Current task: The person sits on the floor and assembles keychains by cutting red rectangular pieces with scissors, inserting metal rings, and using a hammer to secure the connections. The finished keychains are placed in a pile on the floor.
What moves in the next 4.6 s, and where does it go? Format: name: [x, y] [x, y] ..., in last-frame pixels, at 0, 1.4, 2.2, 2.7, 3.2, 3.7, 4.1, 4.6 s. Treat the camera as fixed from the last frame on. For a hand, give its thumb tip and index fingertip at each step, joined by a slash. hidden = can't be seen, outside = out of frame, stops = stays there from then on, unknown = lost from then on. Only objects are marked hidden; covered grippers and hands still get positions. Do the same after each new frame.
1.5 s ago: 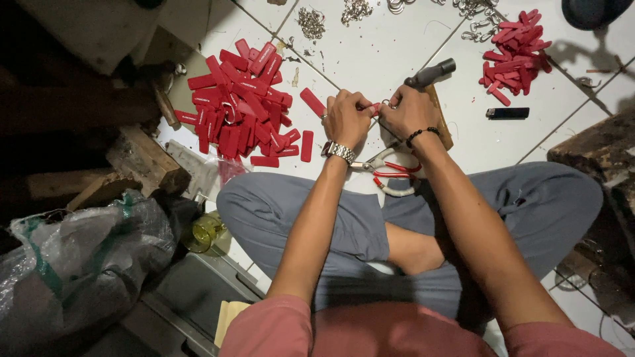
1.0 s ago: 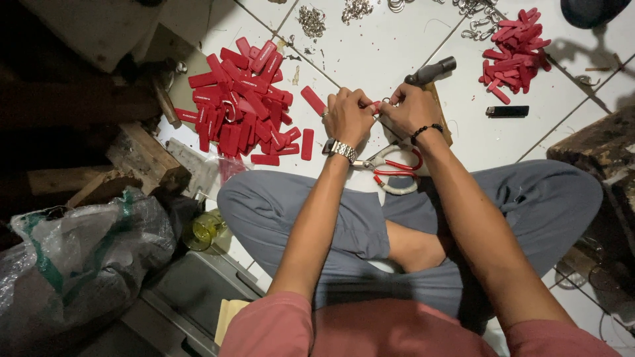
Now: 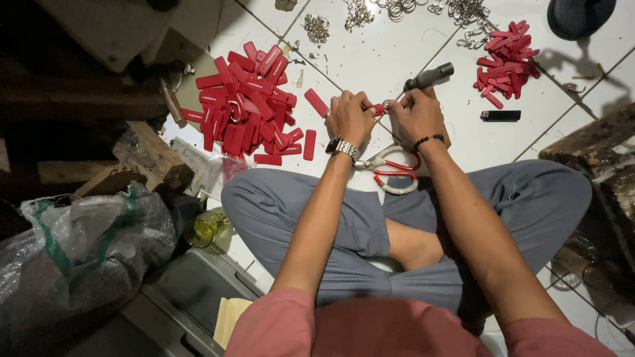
right hand: [390, 102]/[402, 108] [384, 106]/[392, 100] [366, 22]/[368, 24] [384, 82]/[384, 83] [381, 106]/[386, 106] [381, 108]/[387, 106] [385, 110]/[387, 106] [386, 107]/[393, 98]

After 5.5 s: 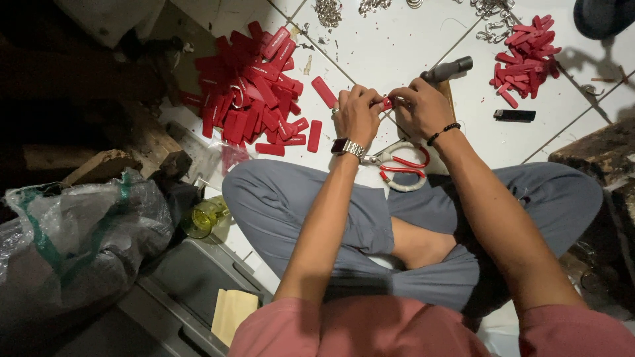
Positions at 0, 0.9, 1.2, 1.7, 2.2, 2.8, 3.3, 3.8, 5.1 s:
left hand: [381, 104]/[380, 104] [381, 111]/[380, 102] [381, 113]/[382, 108] [385, 111]/[388, 102] [385, 110]/[387, 99] [386, 110]/[388, 100] [384, 110]/[387, 99] [375, 107]/[376, 100] [386, 145]/[384, 138]
right hand: [398, 103]/[393, 97] [393, 97]/[402, 89] [406, 107]/[403, 102] [402, 107]/[401, 95] [400, 105]/[400, 97] [397, 106]/[400, 99] [407, 109]/[404, 90] [414, 108]/[411, 95] [409, 177]/[409, 158]

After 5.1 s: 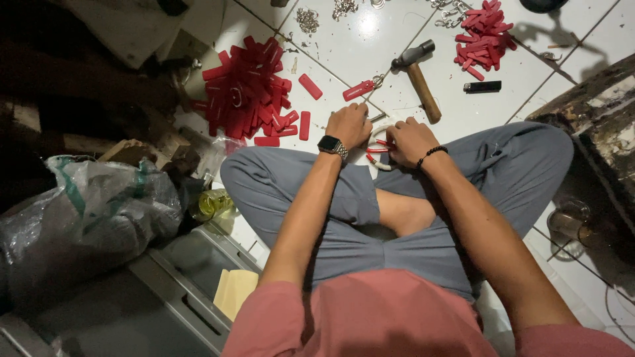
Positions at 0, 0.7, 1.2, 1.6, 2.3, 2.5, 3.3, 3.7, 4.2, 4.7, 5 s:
red keychain tag with metal ring: [359, 90] [365, 86] [365, 88] [367, 91] [370, 91] stops
hammer with wooden handle: [420, 82] [420, 82] [420, 82] [420, 82] [420, 82] [420, 82] [426, 69] [388, 85] [384, 82] [389, 85] [404, 82]
small metal punch rod: [376, 118] [344, 55] [353, 32] [362, 48] [364, 48] [365, 48] [348, 60] hidden hidden hidden hidden
left hand: [367, 122]/[364, 117] [354, 81]/[350, 74] [359, 77]/[358, 70] [359, 88]/[366, 80] [359, 87]/[366, 81] [359, 88]/[366, 83] [366, 84]/[367, 83] [368, 87]/[367, 80] [365, 89]/[367, 75] [365, 91]/[366, 78] [366, 89]/[369, 80]
right hand: [393, 153]/[391, 136] [377, 93]/[376, 81] [370, 92]/[369, 82] [371, 92]/[370, 82] [372, 93]/[371, 83] [373, 94]/[371, 83] [417, 80]/[427, 81] [385, 98]/[397, 99] [385, 94]/[398, 95] [386, 102]/[399, 101] [399, 93]/[410, 99]

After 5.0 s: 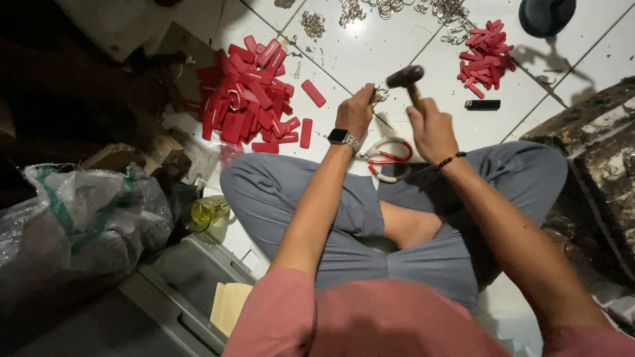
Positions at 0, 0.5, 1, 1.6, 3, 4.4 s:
red keychain tag with metal ring: [377, 96] [364, 103] [370, 103] [397, 129] [398, 136] [402, 138]
hammer with wooden handle: [415, 96] [428, 103] [428, 104] [436, 112] stops
small metal punch rod: hidden [381, 128] [385, 169] stops
left hand: [372, 98]/[375, 90] [363, 126]/[360, 121] [367, 110]/[363, 101] [394, 130]/[403, 126] [394, 135]/[401, 135] [400, 139]/[406, 145]
right hand: [409, 107]/[418, 113] [434, 116]/[442, 112] [423, 115]/[430, 107] [407, 110]/[405, 115] [403, 121]/[404, 115] [403, 125]/[403, 126]

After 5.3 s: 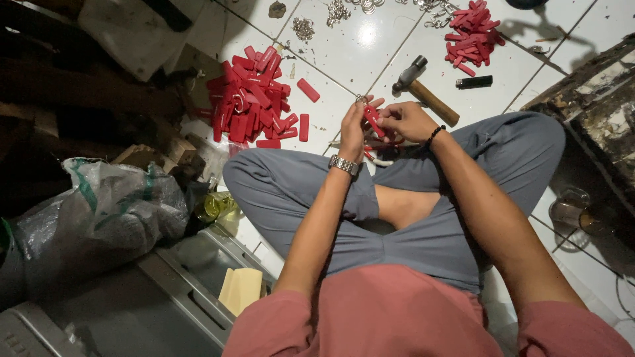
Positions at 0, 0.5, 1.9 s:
left hand: [360, 104]/[371, 95] [349, 99]/[363, 94] [360, 92]/[360, 85]

